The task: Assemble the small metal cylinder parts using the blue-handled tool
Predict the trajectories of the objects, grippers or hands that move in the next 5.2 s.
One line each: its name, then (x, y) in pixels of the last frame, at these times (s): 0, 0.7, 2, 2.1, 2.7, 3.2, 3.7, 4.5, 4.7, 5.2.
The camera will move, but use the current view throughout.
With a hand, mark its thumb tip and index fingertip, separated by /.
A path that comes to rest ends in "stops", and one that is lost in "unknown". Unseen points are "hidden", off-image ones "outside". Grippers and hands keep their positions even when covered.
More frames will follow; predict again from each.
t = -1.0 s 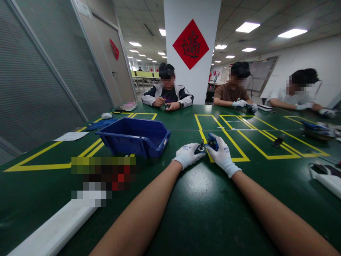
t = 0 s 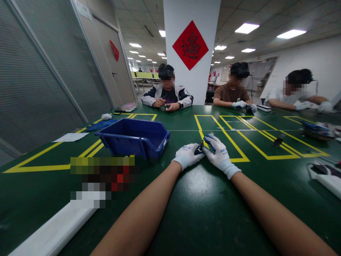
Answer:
small metal tool: hidden (213, 133) (207, 135) (207, 135) (207, 136) (206, 136) (207, 136) (206, 138) hidden hidden
left hand: (205, 155)/(200, 150) (196, 142)/(193, 135) (200, 143)/(200, 137) (200, 143)/(200, 136) (201, 144)/(201, 138) (201, 144)/(202, 138) (202, 145)/(202, 138) (201, 145)/(197, 139) (202, 145)/(199, 141) (201, 143)/(199, 135)
right hand: (206, 149)/(206, 138) (205, 149)/(205, 139) (202, 154)/(199, 143) (202, 154)/(199, 143) (201, 154)/(199, 144) (201, 154)/(199, 144) (202, 153)/(200, 145) (200, 155)/(200, 147) (200, 156)/(199, 146) (197, 159)/(196, 151)

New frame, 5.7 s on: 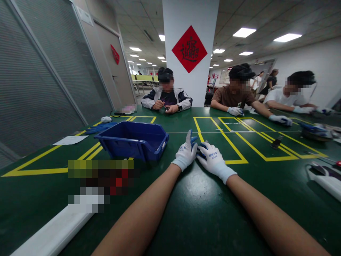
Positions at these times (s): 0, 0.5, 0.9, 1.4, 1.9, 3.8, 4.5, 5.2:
small metal tool: hidden (210, 134) (201, 136) (197, 138) (201, 135) (198, 138) (197, 139) (200, 139)
left hand: (197, 146)/(191, 131) (198, 148)/(196, 145) (198, 152)/(198, 149) (199, 152)/(196, 142) (199, 151)/(198, 146) (199, 153)/(199, 145) unknown
right hand: (199, 156)/(199, 149) (201, 153)/(202, 138) (199, 158)/(195, 144) (197, 160)/(192, 146) (197, 159)/(194, 143) (195, 163)/(191, 148) stops

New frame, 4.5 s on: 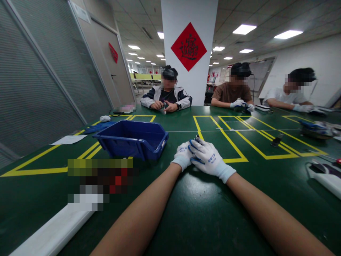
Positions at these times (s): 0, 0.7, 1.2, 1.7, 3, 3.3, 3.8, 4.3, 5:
right hand: (194, 162)/(189, 148) (194, 160)/(191, 148) (196, 156)/(194, 144) (196, 157)/(193, 146) (198, 154)/(196, 143) stops

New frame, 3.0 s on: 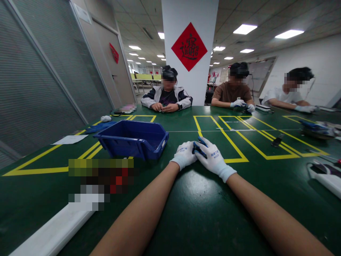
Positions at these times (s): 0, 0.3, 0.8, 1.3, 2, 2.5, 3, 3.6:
right hand: (198, 154)/(196, 143) (199, 153)/(197, 142) (199, 153)/(198, 141) (199, 152)/(200, 141) (199, 152)/(198, 142) (198, 157)/(197, 140) (199, 152)/(205, 135) (202, 149)/(201, 147)

